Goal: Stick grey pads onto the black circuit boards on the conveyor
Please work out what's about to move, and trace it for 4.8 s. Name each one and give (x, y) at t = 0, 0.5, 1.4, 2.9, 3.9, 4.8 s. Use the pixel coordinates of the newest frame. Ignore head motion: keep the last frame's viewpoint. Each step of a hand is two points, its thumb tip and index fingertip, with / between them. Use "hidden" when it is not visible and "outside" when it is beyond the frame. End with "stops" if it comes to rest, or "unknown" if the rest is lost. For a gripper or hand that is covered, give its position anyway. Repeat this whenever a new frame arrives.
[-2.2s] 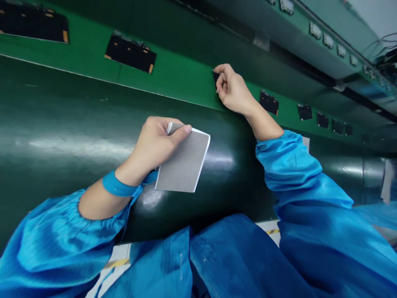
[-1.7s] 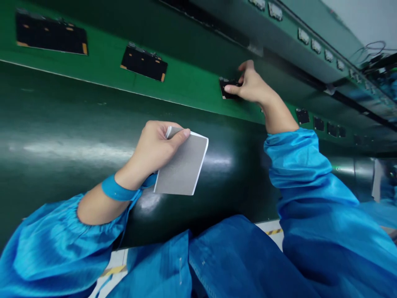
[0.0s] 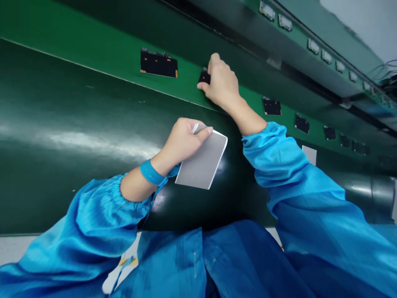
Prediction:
grey pad sheet with white backing: (202, 159) (202, 150) (201, 155) (200, 158) (204, 153) (202, 159)
small grey pad: hidden hidden (215, 106) (205, 81) (217, 102) (215, 106)
left hand: (213, 130)/(203, 142) (210, 123)/(203, 132) (211, 127)/(201, 139) (212, 130)/(207, 140) (210, 126)/(205, 133) (212, 129)/(203, 138)
right hand: (192, 86)/(206, 80) (213, 125)/(216, 127) (214, 115)/(214, 106) (202, 93)/(207, 86) (211, 129)/(215, 107) (213, 128)/(214, 107)

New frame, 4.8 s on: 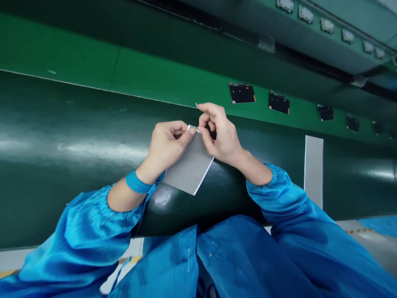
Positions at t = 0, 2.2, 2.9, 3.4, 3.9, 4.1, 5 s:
grey pad sheet with white backing: (190, 162) (180, 158) (195, 153) (209, 149) (208, 153) (207, 149) (185, 140)
small grey pad: (197, 105) (210, 87) (205, 88) (231, 88) (230, 96) (244, 91) (238, 90)
left hand: (197, 130)/(190, 140) (183, 130)/(175, 129) unknown
right hand: (199, 129)/(196, 107) (204, 109)/(208, 92) (206, 92)/(203, 94) (222, 107)/(226, 95) (224, 113)/(230, 100) (235, 106)/(241, 96) (230, 104)/(237, 95)

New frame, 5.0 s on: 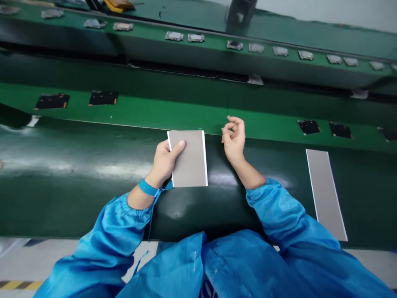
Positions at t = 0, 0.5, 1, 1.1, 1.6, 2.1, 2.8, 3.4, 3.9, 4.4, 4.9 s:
grey pad sheet with white backing: (188, 158) (201, 183) (201, 194) (202, 194) (201, 194) (202, 192) (203, 193) (204, 197) (206, 195) (196, 186) (197, 175)
small grey pad: (229, 118) (165, 92) (95, 87) (101, 90) hidden hidden hidden hidden hidden hidden hidden
left hand: (188, 142)/(187, 147) (208, 169)/(210, 170) (216, 184)/(207, 183) (216, 185)/(207, 184) (215, 183)/(206, 184) (214, 182)/(208, 184) (215, 183)/(207, 184) (217, 187)/(210, 186) (217, 187)/(214, 182) (206, 170)/(206, 174) (203, 164)/(196, 171)
right hand: (223, 128)/(229, 121) (168, 111)/(171, 95) (109, 102)/(99, 91) (113, 104)/(104, 93) (123, 109)/(114, 99) (133, 112)/(126, 99) (141, 106)/(134, 87) (103, 118)/(106, 114) (114, 119)/(114, 116) (126, 115)/(123, 106) (201, 156)/(201, 154)

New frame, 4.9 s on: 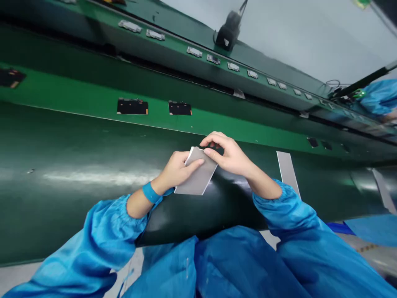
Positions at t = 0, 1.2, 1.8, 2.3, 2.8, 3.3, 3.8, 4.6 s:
grey pad sheet with white backing: (197, 172) (198, 184) (201, 179) (198, 170) (201, 178) (202, 195) stops
left hand: (204, 161)/(195, 168) (208, 173)/(195, 178) (210, 169)/(203, 174) (205, 162)/(200, 166) (208, 166)/(203, 170) (214, 180)/(211, 180) (213, 181)/(211, 180) (216, 178)/(219, 166)
right hand: (204, 152)/(203, 152) (209, 162)/(204, 151) (222, 140)/(225, 131) (215, 146)/(216, 136) (213, 135)/(219, 122) (96, 98)/(88, 83) (91, 105)/(88, 97) (110, 107)/(104, 97)

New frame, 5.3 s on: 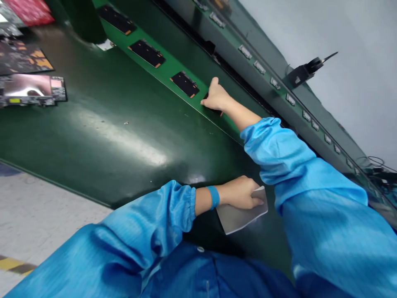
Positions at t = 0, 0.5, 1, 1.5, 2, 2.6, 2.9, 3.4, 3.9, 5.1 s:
grey pad sheet with white backing: (242, 211) (241, 213) (242, 212) (242, 212) (245, 199) (250, 198) (249, 197) (250, 198) (248, 198) (234, 217)
left hand: (262, 205)/(255, 202) (261, 207)/(251, 204) (261, 206)/(255, 203) (262, 206)/(255, 203) (261, 190)/(256, 192) (269, 189)/(260, 180) (268, 189)/(259, 183) (269, 189)/(260, 184) (267, 189)/(259, 184) (256, 212)/(253, 215)
right hand: (202, 104)/(206, 87) (181, 83)/(187, 84) (187, 93)/(190, 93) (193, 100)/(198, 97) (229, 110)/(242, 116) (273, 192)/(272, 184) (272, 197)/(270, 193) (275, 195)/(274, 195) (278, 195)/(281, 194) (220, 117)/(223, 106)

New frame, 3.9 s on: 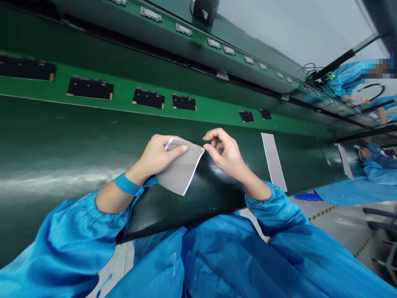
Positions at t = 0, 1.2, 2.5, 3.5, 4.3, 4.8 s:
grey pad sheet with white backing: (181, 166) (178, 191) (179, 193) (179, 193) (173, 160) (172, 160)
left hand: (190, 148)/(190, 147) (195, 174)/(196, 178) (195, 177)/(193, 180) (196, 178)/(193, 181) (177, 138)/(177, 142) (178, 137)/(176, 142)
right hand: (206, 146)/(207, 144) (117, 99)/(108, 84) (145, 105)/(138, 90) (124, 99)/(124, 97) (166, 109)/(177, 112) (187, 135)/(191, 138)

